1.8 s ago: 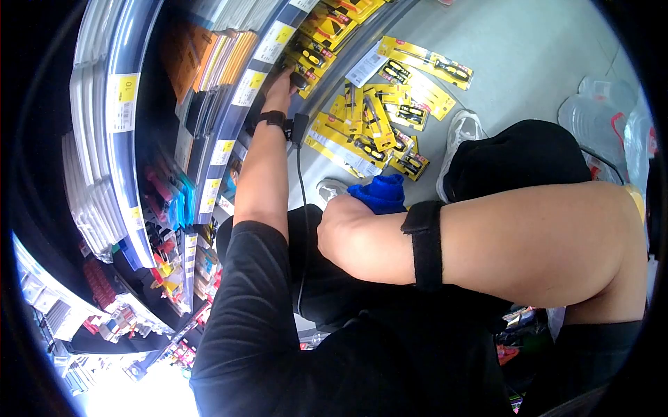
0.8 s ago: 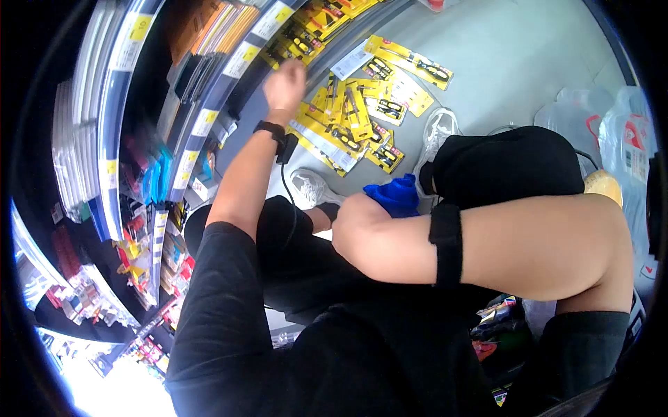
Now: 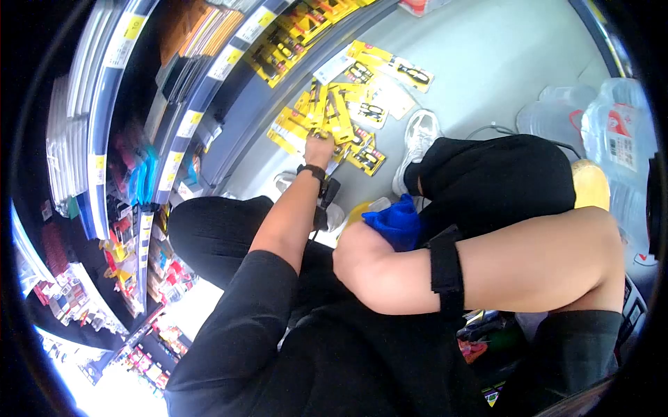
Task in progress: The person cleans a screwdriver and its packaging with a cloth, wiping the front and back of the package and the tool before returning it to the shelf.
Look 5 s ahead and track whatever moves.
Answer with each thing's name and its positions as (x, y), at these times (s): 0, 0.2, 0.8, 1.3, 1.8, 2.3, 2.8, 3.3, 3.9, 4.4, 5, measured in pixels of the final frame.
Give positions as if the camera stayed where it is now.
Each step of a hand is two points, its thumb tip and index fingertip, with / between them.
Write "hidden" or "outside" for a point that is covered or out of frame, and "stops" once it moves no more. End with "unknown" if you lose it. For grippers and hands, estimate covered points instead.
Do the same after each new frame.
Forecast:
blue cleaning cloth: (396, 222) (397, 225) (405, 222) (400, 225) (322, 291) (129, 12) (173, 179) (224, 58) (194, 84) (202, 102) (204, 107)
screwdriver in yellow card package: (339, 115) (339, 115) (336, 111) (343, 127) (286, 124) (214, 188) (196, 176) (229, 156) (228, 132) (217, 127) (225, 127)
left hand: (330, 136)/(319, 139) (335, 144)/(325, 137) (354, 125)/(343, 113) (350, 130)/(356, 120) (253, 81)/(289, 55) (185, 123)/(229, 93) (177, 124)/(210, 96) (226, 110)/(261, 95) (217, 78)/(246, 63) (201, 78)/(234, 59) (219, 89)/(252, 85)
right hand: (366, 266)/(360, 261) (372, 274)/(369, 270) (369, 264)/(365, 261) (365, 268)/(361, 264) (338, 283)/(315, 272) unknown

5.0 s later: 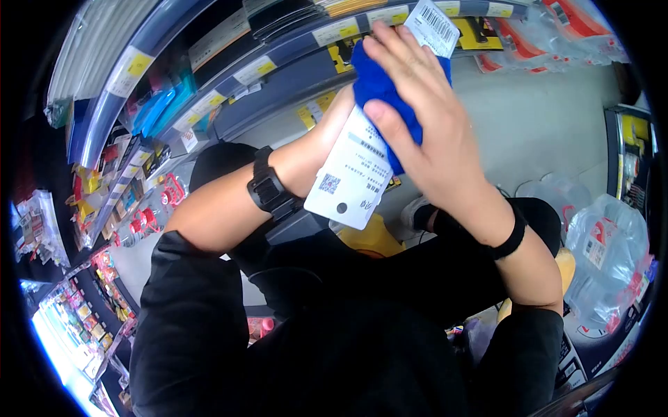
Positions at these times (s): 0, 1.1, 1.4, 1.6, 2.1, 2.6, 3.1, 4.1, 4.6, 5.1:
blue cleaning cloth: (388, 96) (500, 64) (453, 56) (395, 102) (482, 199) (537, 51) (514, 35) (478, 102) (470, 149) (564, 55)
screwdriver in yellow card package: (380, 123) (370, 100) (389, 123) (382, 109) (396, 87) (430, 124) (404, 122) (377, 89) (437, 27) (426, 34)
left hand: (372, 73)/(410, 94) (377, 66)/(411, 69) (399, 97)/(421, 93) (385, 80)/(412, 85) (387, 69)/(414, 75) (421, 112)/(447, 92) (402, 105)/(425, 85) (383, 59)/(409, 72) (384, 17)/(446, 40) (387, 21)/(453, 45)
right hand: (370, 106)/(374, 49) (518, 49)/(513, 15) (434, 67)/(444, 39) (367, 144)/(370, 96) (483, 142)/(467, 108) (551, 33)/(539, 31) (507, 36)/(527, 27) (468, 89)/(460, 54) (477, 76)/(468, 92) (616, 67)/(577, 25)

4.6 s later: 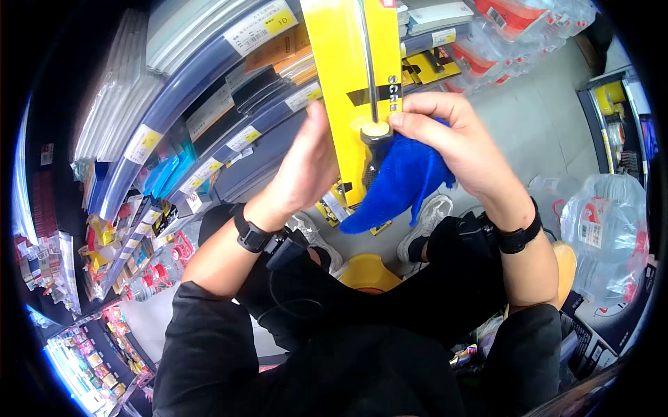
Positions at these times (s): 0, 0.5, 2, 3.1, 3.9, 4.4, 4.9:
blue cleaning cloth: (402, 177) (479, 64) (456, 79) (471, 49) (407, 81) (451, 48) (481, 50)
screwdriver in yellow card package: (358, 89) (356, 94) (415, 131) (389, 125) (388, 137) (405, 136) (393, 123)
left hand: (315, 96)/(375, 93) (322, 94)/(383, 95) (399, 214)/(403, 141) (401, 198)/(415, 147) (391, 208)/(406, 154) (393, 220)/(418, 159) (389, 214)/(416, 150)
right hand: (393, 118)/(392, 132) (531, 47)/(485, 28) (457, 60)/(451, 60) (474, 48)/(482, 32) (407, 97)/(418, 66) (448, 56)/(459, 38) (487, 38)/(492, 24)

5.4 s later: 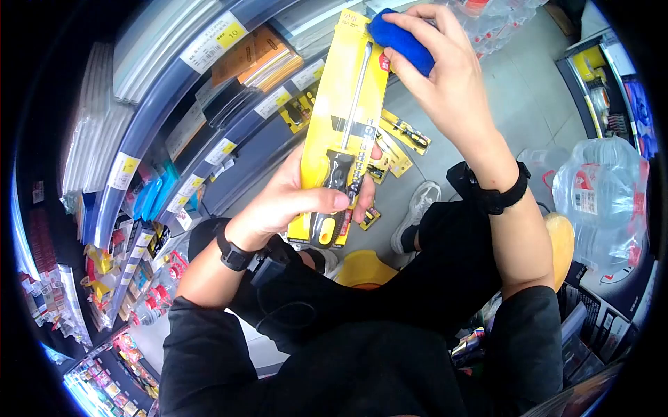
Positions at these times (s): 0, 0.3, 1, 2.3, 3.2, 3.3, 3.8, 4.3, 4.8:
blue cleaning cloth: (402, 44) (389, 56) (354, 119) (345, 102) (330, 95) (333, 97) (326, 105) (386, 59) (428, 61)
screwdriver in yellow card package: (345, 127) (337, 132) (315, 112) (314, 110) (315, 107) (318, 106) (316, 108) (353, 138) (315, 96)
left hand: (354, 203)/(378, 149) (347, 197)/(374, 145) (320, 171)/(331, 118) (320, 178)/(328, 116) (337, 161)/(322, 92) (336, 162)/(319, 90) (334, 158)/(335, 112) (360, 199)/(378, 145) (291, 123)/(328, 94)
right hand: (398, 55)/(398, 19) (381, 69)/(378, 40) (354, 136)/(340, 121) (361, 130)/(340, 125) (353, 134)/(325, 115) (355, 134)/(325, 117) (341, 134)/(321, 113) (384, 59)/(378, 43) (468, 13)/(434, 14)

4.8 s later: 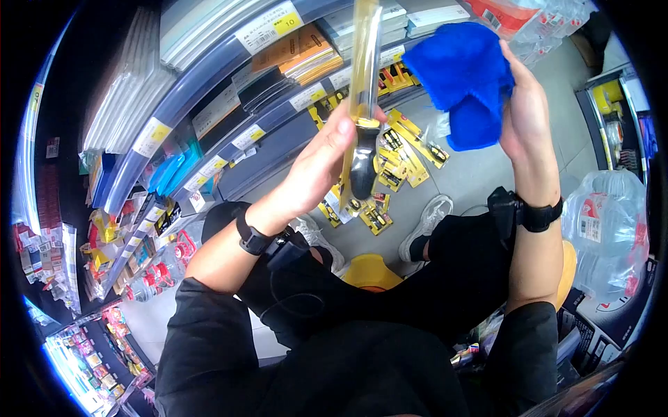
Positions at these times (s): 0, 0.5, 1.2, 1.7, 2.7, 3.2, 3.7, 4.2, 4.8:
blue cleaning cloth: (464, 78) (448, 95) (382, 125) (380, 126) (393, 111) (379, 114) (408, 100) (435, 105) (443, 123)
screwdriver in yellow card package: (363, 94) (331, 105) (317, 115) (302, 132) (291, 124) (297, 122) (293, 109) (307, 110) (301, 130)
left hand: (343, 113)/(372, 95) (362, 134)/(356, 93) (344, 138)/(346, 75) (335, 116)/(349, 105) (303, 116)/(323, 92) (307, 111)/(325, 87) (266, 103)/(303, 77) (241, 108)/(296, 76) (284, 142)/(315, 98)
right hand: (505, 40)/(475, 37) (469, 51)/(453, 56) (380, 135)/(388, 84) (384, 121)/(386, 89) (394, 133)/(386, 79) (384, 130)/(379, 81) (401, 118)/(404, 59) (425, 119)/(416, 55) (436, 117)/(428, 84)

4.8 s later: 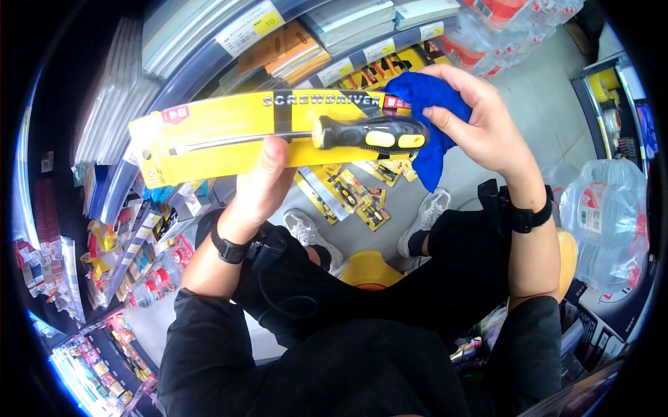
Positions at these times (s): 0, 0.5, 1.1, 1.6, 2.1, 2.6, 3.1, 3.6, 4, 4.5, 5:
blue cleaning cloth: (433, 117) (391, 130) (378, 165) (411, 58) (330, 131) (340, 169) (375, 284) (409, 238) (405, 237) (403, 230) (403, 230)
screwdriver in yellow card package: (284, 132) (310, 145) (369, 201) (372, 174) (334, 157) (312, 140) (367, 168) (327, 139) (303, 116) (303, 105) (311, 105)
left hand: (265, 146)/(298, 97) (348, 162)/(355, 143) (401, 248)/(413, 232) (356, 143)/(396, 181) (297, 95)/(357, 118) (286, 92)/(336, 116) (386, 168)/(384, 179) (332, 131)/(339, 143) (291, 97)/(299, 96) (293, 100)/(292, 96) (306, 97)/(305, 102)
right hand: (425, 111)/(415, 77) (386, 146)/(378, 109) (356, 155)/(353, 122) (416, 63)/(415, 32) (345, 172)/(332, 136) (370, 223)/(359, 199) (393, 285)/(404, 275) (379, 282)/(377, 278) (383, 276)/(371, 268) (372, 262)/(363, 255) (373, 262)/(364, 256)

